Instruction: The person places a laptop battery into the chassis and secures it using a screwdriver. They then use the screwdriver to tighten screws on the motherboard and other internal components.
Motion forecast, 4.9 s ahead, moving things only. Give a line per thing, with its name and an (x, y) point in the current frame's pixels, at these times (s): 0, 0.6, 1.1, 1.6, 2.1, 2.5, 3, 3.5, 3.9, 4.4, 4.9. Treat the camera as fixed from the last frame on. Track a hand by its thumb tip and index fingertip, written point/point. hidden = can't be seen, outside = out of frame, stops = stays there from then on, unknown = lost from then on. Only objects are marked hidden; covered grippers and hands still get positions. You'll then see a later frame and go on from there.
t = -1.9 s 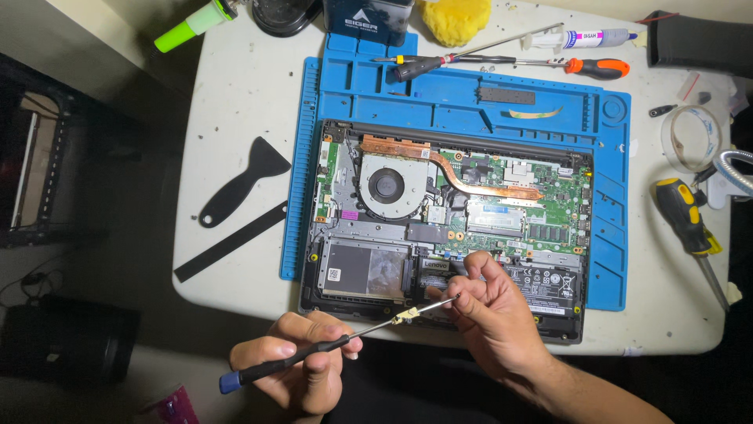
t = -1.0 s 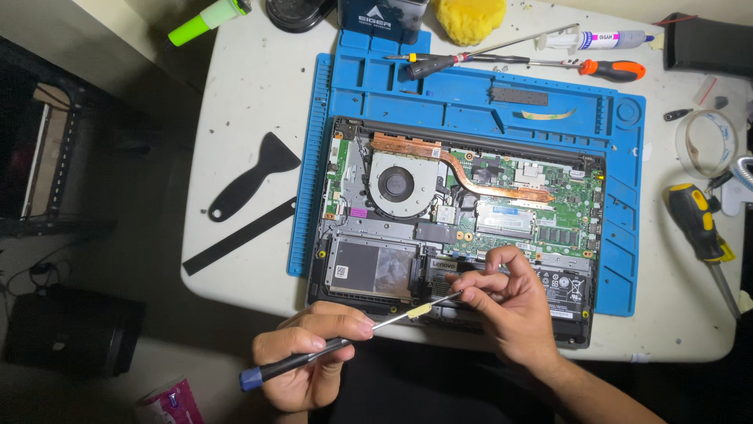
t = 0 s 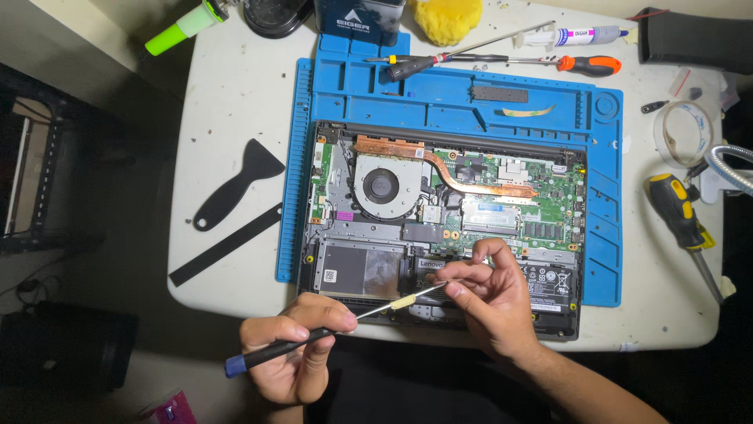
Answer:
black precision screwdriver with blue cap: (333, 329) (228, 262) (268, 199) (283, 193) (313, 197) (328, 178) (345, 173) (365, 188) (364, 196) (358, 189) (355, 182)
left hand: (323, 337)/(297, 336) (226, 265)/(209, 261) (279, 201)/(296, 192) (293, 195)/(310, 188) (320, 202)/(340, 189) (329, 183)/(339, 173) (341, 188)/(327, 153) (368, 202)/(353, 191) (362, 215)/(358, 183) (363, 213)/(362, 184) (361, 204)/(357, 177)
right hand: (449, 287)/(475, 266) (402, 322)/(403, 258) (373, 293)/(371, 211) (374, 292)/(370, 211) (375, 290)/(371, 212) (377, 282)/(373, 213) (378, 204)/(380, 104) (339, 203)/(384, 153) (342, 228)/(377, 137) (346, 211)/(380, 135) (345, 201)/(381, 135)

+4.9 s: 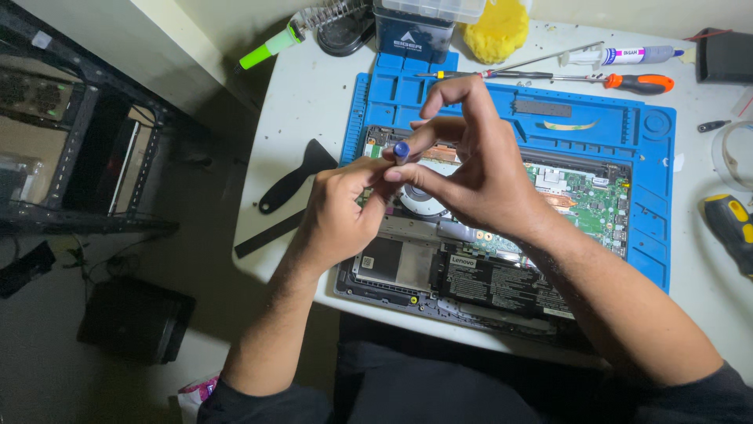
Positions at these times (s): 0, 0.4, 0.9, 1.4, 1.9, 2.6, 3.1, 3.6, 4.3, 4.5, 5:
black precision screwdriver with blue cap: (400, 160) (398, 157) (400, 165) (404, 167) (346, 243) (387, 283) (365, 260) (372, 268) (391, 265) (406, 273) (382, 259)
left hand: (403, 184)/(402, 161) (386, 170)/(399, 165) (392, 173)/(395, 175) (402, 175)/(401, 170) (338, 235)/(337, 235) (401, 285)/(393, 278) (332, 254)/(338, 252) (343, 264)/(343, 263) (385, 270)/(386, 264) (416, 279)/(422, 272) (389, 260)/(381, 243)
right hand: (390, 172)/(424, 117) (399, 166)/(416, 114) (399, 175)/(423, 127) (399, 178)/(446, 145) (422, 268)/(419, 232) (436, 280)/(432, 268) (487, 272)/(483, 272) (484, 273)/(479, 275) (479, 260)/(473, 259) (472, 270)/(465, 270) (436, 287)/(434, 275)

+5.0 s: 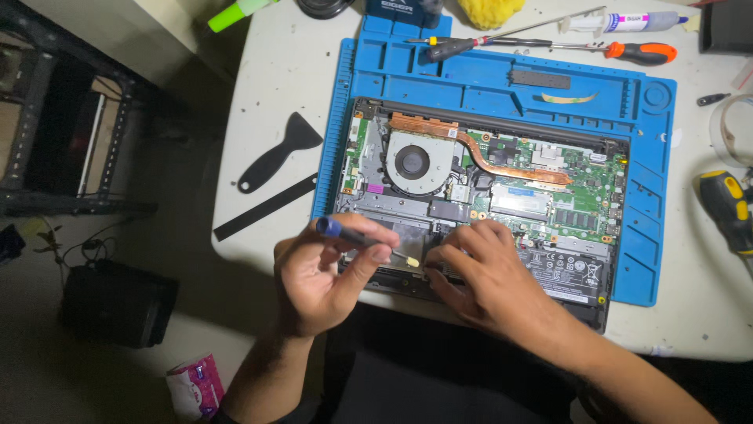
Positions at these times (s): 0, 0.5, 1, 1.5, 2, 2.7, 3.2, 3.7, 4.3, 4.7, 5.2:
black precision screwdriver with blue cap: (376, 245) (314, 173) (329, 175) (330, 180) (324, 185) (335, 190) (344, 189) (334, 184) (343, 181) (344, 187) (337, 185)
left hand: (385, 247)/(376, 229) (317, 179)/(304, 156) (333, 185)/(322, 161) (329, 187)/(325, 174) (323, 191)/(322, 183) (325, 198)/(333, 180) (342, 195)/(341, 180) (333, 193)/(332, 174) (346, 209)/(338, 181) (339, 201)/(332, 191) (332, 197)/(323, 180)
right hand: (431, 273)/(430, 261) (368, 216)/(363, 215) (359, 216)/(356, 212) (354, 214)/(349, 207) (363, 213)/(356, 206) (364, 213)/(358, 207) (369, 212)/(367, 209) (367, 215)/(362, 211) (333, 201)/(353, 124) (325, 211)/(327, 138) (325, 212)/(325, 140)

